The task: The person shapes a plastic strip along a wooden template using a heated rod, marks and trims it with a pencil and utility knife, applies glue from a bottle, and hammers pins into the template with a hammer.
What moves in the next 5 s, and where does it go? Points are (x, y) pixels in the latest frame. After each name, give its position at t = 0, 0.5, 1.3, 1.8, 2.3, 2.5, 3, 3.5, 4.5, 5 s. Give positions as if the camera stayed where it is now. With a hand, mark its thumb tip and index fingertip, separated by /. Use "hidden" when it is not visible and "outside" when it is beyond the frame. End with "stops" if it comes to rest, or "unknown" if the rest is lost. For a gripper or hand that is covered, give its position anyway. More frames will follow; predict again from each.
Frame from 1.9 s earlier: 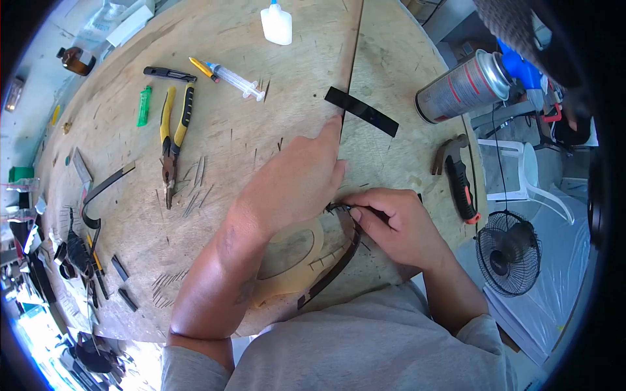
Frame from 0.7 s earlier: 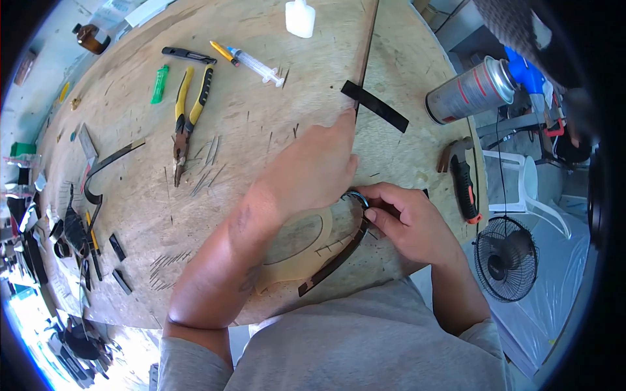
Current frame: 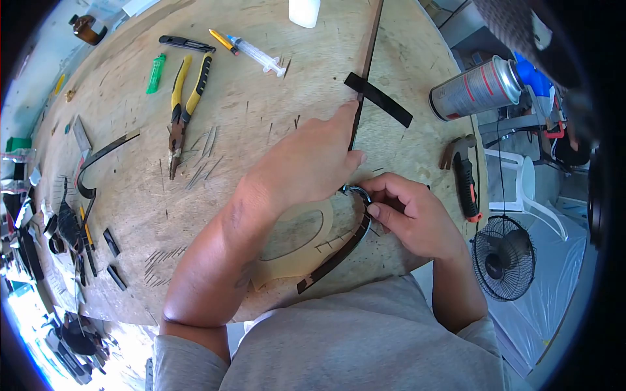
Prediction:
left hand: (355, 157)/(345, 107) (356, 157)/(346, 107) (356, 158)/(347, 110) (355, 156)/(349, 113) (355, 156)/(346, 114) (355, 157)/(346, 110) (357, 155)/(348, 108) (358, 156)/(348, 109) (356, 158)/(344, 111) (355, 158)/(344, 119)
right hand: (370, 212)/(361, 193) (372, 210)/(362, 191) (366, 225)/(367, 196) (370, 225)/(361, 188) (371, 230)/(360, 187) (373, 229)/(360, 186) (372, 230)/(357, 185) (375, 229)/(363, 188) (378, 205)/(380, 202) (373, 207)/(373, 197)

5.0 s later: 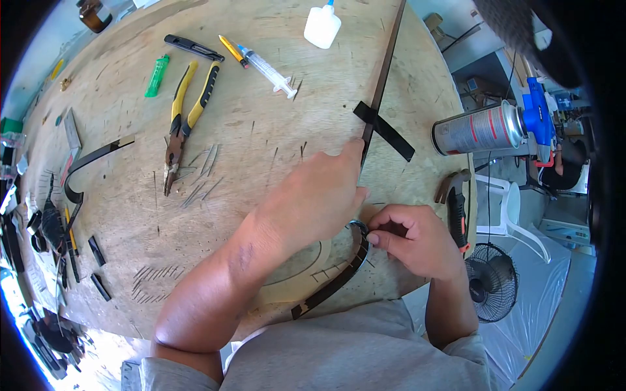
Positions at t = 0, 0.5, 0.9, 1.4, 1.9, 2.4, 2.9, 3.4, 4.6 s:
long black plastic strip with curved end: (365, 153) (360, 162) (359, 165) (361, 157) (361, 158) (364, 152) (364, 148) (367, 148) (370, 152)
left hand: (359, 192)/(351, 151) (362, 193)/(352, 142) (361, 191)/(353, 140) (361, 189)/(340, 173) (367, 192)/(331, 200) stops

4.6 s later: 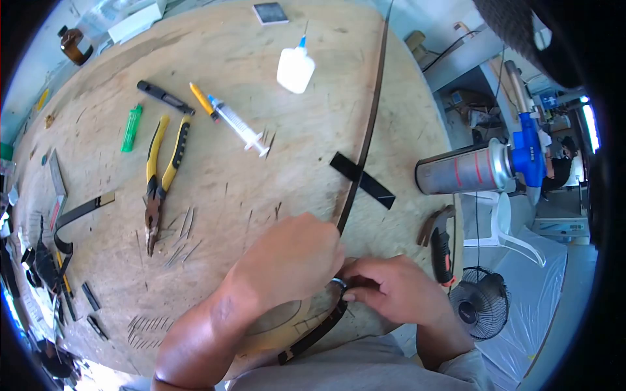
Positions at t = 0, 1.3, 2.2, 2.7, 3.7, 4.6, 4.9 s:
long black plastic strip with curved end: (347, 207) (342, 215) (341, 220) (342, 221) (340, 224) (348, 223) (347, 229)
left hand: (339, 251)/(311, 259) (343, 252)/(312, 251) (346, 253)/(311, 253) (346, 255)/(310, 255) (346, 253)/(309, 254) (341, 263)/(343, 244) (329, 289)/(335, 274)
right hand: (346, 299)/(349, 280) (347, 299)/(333, 279) (375, 284)/(374, 258) (360, 295)/(356, 280) (355, 297)/(358, 292) stops

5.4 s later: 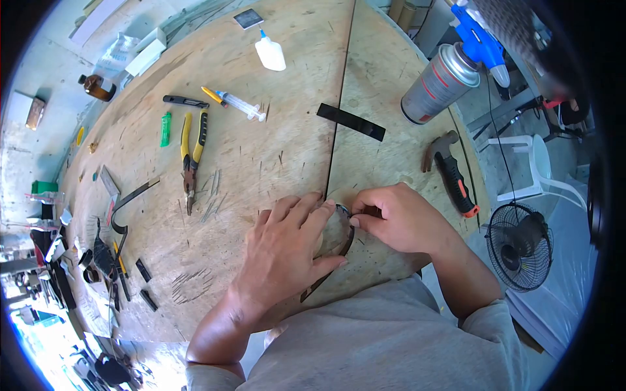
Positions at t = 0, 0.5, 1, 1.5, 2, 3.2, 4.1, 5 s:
short yellow pencil: (213, 95) (213, 95) (213, 95) (202, 93) (380, 178) (374, 214) (252, 164) (261, 195)
black utility knife: (186, 101) (186, 101) (186, 101) (186, 101) (186, 101) (186, 101) (186, 101) (162, 81)
long black plastic strip with curved end: (331, 158) (320, 169) (318, 169) (321, 183) (330, 163) (329, 162) (321, 196) (321, 183)
right hand: (356, 221)/(358, 216) (384, 164)/(385, 159) (224, 118)/(228, 112) (221, 104)/(225, 102) (396, 200)/(383, 177) (367, 219)/(370, 208) (255, 171)/(251, 159) (164, 92)/(173, 84)

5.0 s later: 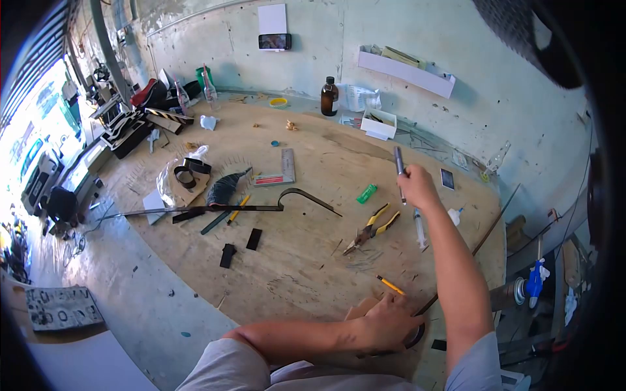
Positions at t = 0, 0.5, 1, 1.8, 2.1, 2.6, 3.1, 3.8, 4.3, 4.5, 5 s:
black utility knife: (401, 173) (487, 308) (476, 332) (448, 339) (442, 343) (440, 343) (434, 349) (441, 350) (470, 333) (468, 332) (434, 350)
left hand: (396, 350)/(418, 318) (396, 349)/(417, 319) (402, 346)/(422, 316) (400, 352)/(420, 315) (401, 353)/(419, 315) (398, 352)/(419, 316) (400, 350)/(420, 316) (398, 351)/(420, 316) (399, 348)/(422, 316) (410, 336)/(423, 318) (416, 316)/(425, 318)
right hand: (397, 180)/(402, 181) (478, 312)/(485, 301) (462, 336)/(463, 332) (435, 339)/(439, 332) (431, 340)/(436, 332) (434, 338)/(439, 332) (431, 340)/(438, 332) (434, 340)/(440, 332) (456, 332)/(456, 325) (458, 333)/(460, 325) (440, 352)/(446, 338)

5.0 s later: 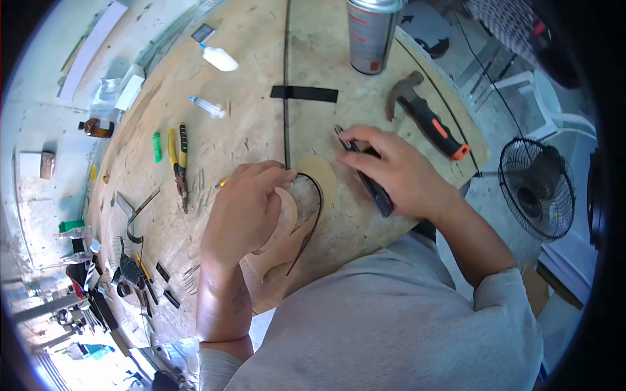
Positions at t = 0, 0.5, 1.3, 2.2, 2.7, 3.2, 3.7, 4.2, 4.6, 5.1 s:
black utility knife: (367, 176) (328, 151) stops
long black plastic strip with curved end: (287, 137) (279, 127) (278, 124) (282, 122) (277, 123) (274, 125) (271, 132) (272, 134) (268, 133) (272, 124)
left hand: (269, 191)/(288, 174) (277, 183)/(285, 177) (290, 133)/(278, 136) (289, 144)/(277, 149) (285, 142)/(276, 150) (284, 146)/(280, 147) (281, 173)/(274, 157) (277, 179)/(285, 171) (262, 188)/(283, 176) (273, 150)/(272, 151)
right hand: (368, 178)/(347, 161) (321, 201)/(323, 189) (318, 206)/(319, 184) (319, 190)/(298, 169) (323, 196)/(303, 179) (325, 191)/(305, 176) (327, 192)/(308, 174) (323, 200)/(306, 179) (327, 188)/(305, 166) (315, 197)/(307, 178)

